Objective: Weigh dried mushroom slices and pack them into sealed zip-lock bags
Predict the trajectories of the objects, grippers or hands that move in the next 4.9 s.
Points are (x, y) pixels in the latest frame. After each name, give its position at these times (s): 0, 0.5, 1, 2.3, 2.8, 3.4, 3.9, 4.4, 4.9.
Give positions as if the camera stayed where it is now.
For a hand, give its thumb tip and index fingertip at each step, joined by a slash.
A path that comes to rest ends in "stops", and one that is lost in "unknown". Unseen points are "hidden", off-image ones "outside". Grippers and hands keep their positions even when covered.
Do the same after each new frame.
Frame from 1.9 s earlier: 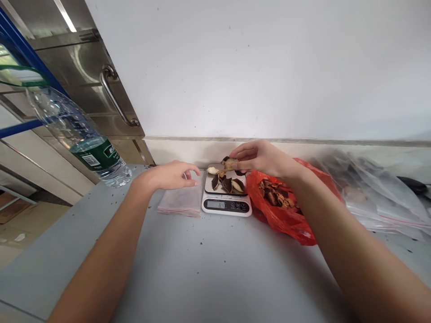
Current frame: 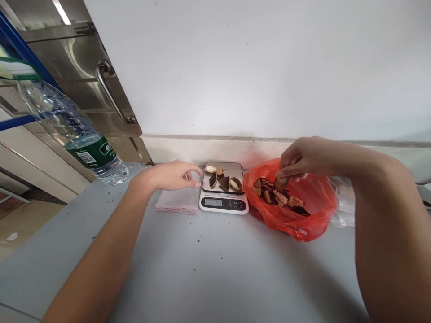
clear zip-lock bag: (178, 197) (178, 197) (179, 198) (202, 172) (192, 186) (197, 172) (184, 181) (184, 181) (186, 185)
small dried mushroom slice: (281, 181) (278, 178) (232, 168) hidden hidden hidden hidden hidden hidden
left hand: (201, 185)/(201, 177) (200, 186)/(200, 176) (182, 215)/(183, 199) (208, 189)/(211, 144) (212, 206)/(204, 146) (211, 183)/(208, 152) (191, 188)/(195, 155) (192, 188)/(194, 155) (199, 192)/(200, 161)
right hand: (285, 175)/(297, 180) (290, 175)/(283, 181) (239, 171)/(227, 169) (200, 166)/(211, 166) (205, 173)/(206, 169) (209, 155)/(216, 155) (210, 179)/(220, 164) (215, 184)/(223, 177) (230, 183)/(221, 174)

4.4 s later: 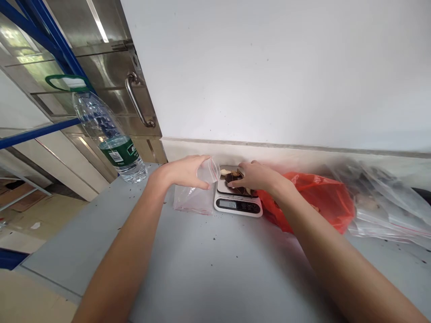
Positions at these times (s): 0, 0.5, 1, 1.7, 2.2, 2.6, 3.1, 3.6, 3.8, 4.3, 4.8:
clear zip-lock bag: (201, 181) (203, 185) (204, 187) (207, 179) (199, 179) (200, 182) (210, 183) (225, 179) (237, 170) (237, 166) (248, 167)
bunch of dried mushroom slices: (237, 179) (245, 180) (251, 172) (216, 179) (191, 186) (191, 189) (207, 192) (224, 195) (239, 186) (237, 188) (249, 187)
pale and dark dried mushroom slices: (226, 174) (226, 174) (226, 174) (226, 174) (230, 180) (235, 177) (233, 164) (214, 203) (225, 188) (219, 185) (232, 187)
left hand: (210, 187)/(210, 157) (216, 192)/(215, 163) (222, 195)/(224, 167) (235, 177)/(232, 161) (217, 177)/(215, 163) (217, 182)/(214, 164) (233, 188)/(234, 165) (236, 181)/(244, 159) (241, 177)/(241, 164) (244, 151)/(223, 159) (245, 157)/(229, 163)
right hand: (230, 185)/(237, 180) (244, 186)/(236, 176) (243, 171)/(242, 171) (225, 163)/(221, 160) (224, 177)/(221, 166) (232, 180)/(230, 180) (234, 168)/(221, 165) (241, 165)/(248, 167) (236, 155)/(256, 161) (254, 155)/(267, 161) (272, 157)/(267, 148)

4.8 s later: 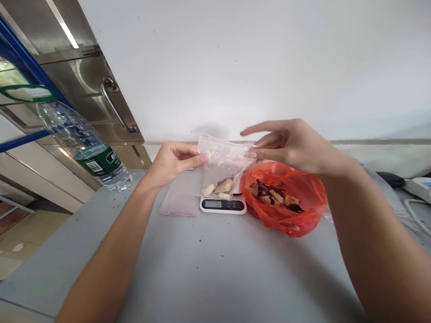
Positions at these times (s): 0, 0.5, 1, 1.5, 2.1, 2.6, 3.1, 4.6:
clear zip-lock bag: (224, 168) hidden (225, 178) (223, 182) hidden hidden hidden hidden
bunch of dried mushroom slices: (223, 188) (227, 191) (223, 193) (228, 197) (238, 202) (233, 206) (232, 203) hidden
pale and dark dried mushroom slices: (209, 189) (213, 193) (210, 196) (217, 199) (224, 203) (219, 205) (218, 202) hidden
left hand: (218, 159)/(206, 165) (220, 158)/(213, 168) (215, 153)/(203, 164) (223, 157)/(213, 169) (234, 162)/(222, 170) (226, 159)/(223, 173) (231, 171)/(230, 179) (289, 196)/(288, 186)
right hand: (243, 156)/(240, 148) (250, 166)/(265, 168) (250, 171)/(263, 171) (236, 170)/(251, 175) (229, 169)/(247, 176) (224, 169)/(242, 175) (216, 160)/(245, 172) unknown

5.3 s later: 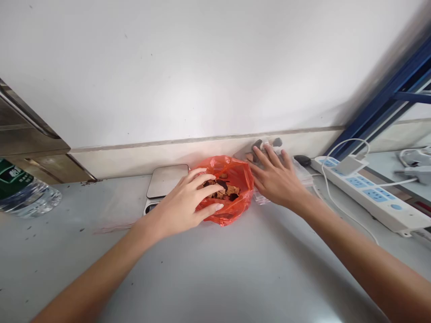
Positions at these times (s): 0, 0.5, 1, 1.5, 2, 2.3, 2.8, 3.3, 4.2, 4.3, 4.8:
red plastic bag of mushroom slices: (224, 190) (224, 190) (222, 190) (217, 171) (219, 188) (221, 188) (218, 192) stops
bunch of dried mushroom slices: hidden hidden hidden hidden hidden hidden hidden hidden (209, 189) (209, 189) (221, 175)
left hand: (221, 203)/(224, 193) (207, 191)/(208, 190) (198, 213)/(205, 208) (186, 181)/(198, 181) (210, 201)/(205, 218) (211, 206)/(208, 210) (191, 186)/(197, 189) (180, 183)/(189, 188) (177, 183)/(185, 187) stops
right hand: (248, 170)/(243, 160) (250, 163)/(247, 153) (229, 170)/(224, 169) (246, 175)/(243, 180) (229, 178)/(238, 186) (219, 162)/(213, 162) (202, 195)/(206, 189) (203, 194)/(204, 194) (212, 196)/(215, 194) (213, 195)/(215, 194) (223, 181)/(219, 186)

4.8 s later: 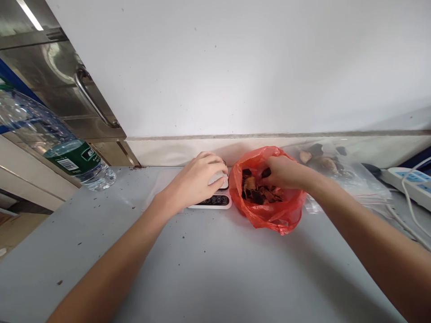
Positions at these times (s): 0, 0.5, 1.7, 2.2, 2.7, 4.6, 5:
clear zip-lock bag: (156, 188) (156, 188) (156, 188) (156, 188) (156, 188) (157, 191) (158, 176)
bunch of dried mushroom slices: (265, 173) (229, 160) (206, 174) stops
dark dried mushroom slice: hidden hidden hidden hidden (243, 163) (195, 178) (195, 178)
left hand: (222, 176)/(228, 181) (196, 177)/(196, 176) (180, 183)/(182, 181) (184, 184)/(187, 180) (181, 185)/(186, 176) (161, 188)/(162, 185) (171, 164)/(163, 154)
right hand: (266, 180)/(261, 185) (225, 167)/(220, 171) (251, 180)/(256, 178) (251, 176)/(252, 178) (241, 169)/(261, 170) (232, 170)/(232, 167) (186, 179)/(187, 188)

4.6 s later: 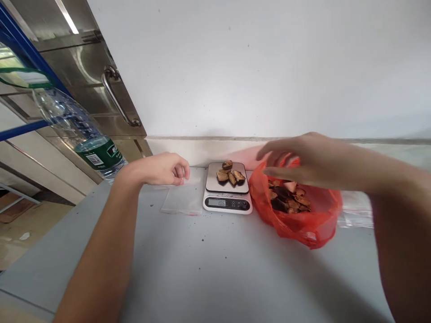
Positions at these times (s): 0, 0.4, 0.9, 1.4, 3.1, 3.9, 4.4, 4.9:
clear zip-lock bag: (185, 190) (192, 175) (203, 167) (190, 178) (196, 180) (197, 174) (191, 180) (211, 176)
bunch of dried mushroom slices: (233, 175) (233, 175) (233, 175) (224, 170) (223, 161) (190, 187) (176, 191) (200, 199)
small brown mushroom slice: hidden hidden hidden hidden (223, 177) (223, 177) (221, 161) hidden
left hand: (183, 187)/(183, 184) (197, 163)/(190, 152) (216, 185)/(218, 144) (205, 191)/(198, 168) (224, 188)/(221, 167) (216, 180)/(219, 162) (209, 190)/(206, 172) (228, 169)/(228, 165)
right hand: (261, 173)/(260, 170) (211, 179)/(210, 188) (206, 162)/(209, 163) (214, 181)/(221, 167) (224, 164)/(209, 162) (224, 152)/(222, 148) (218, 164)/(221, 168) (232, 160)/(240, 159)

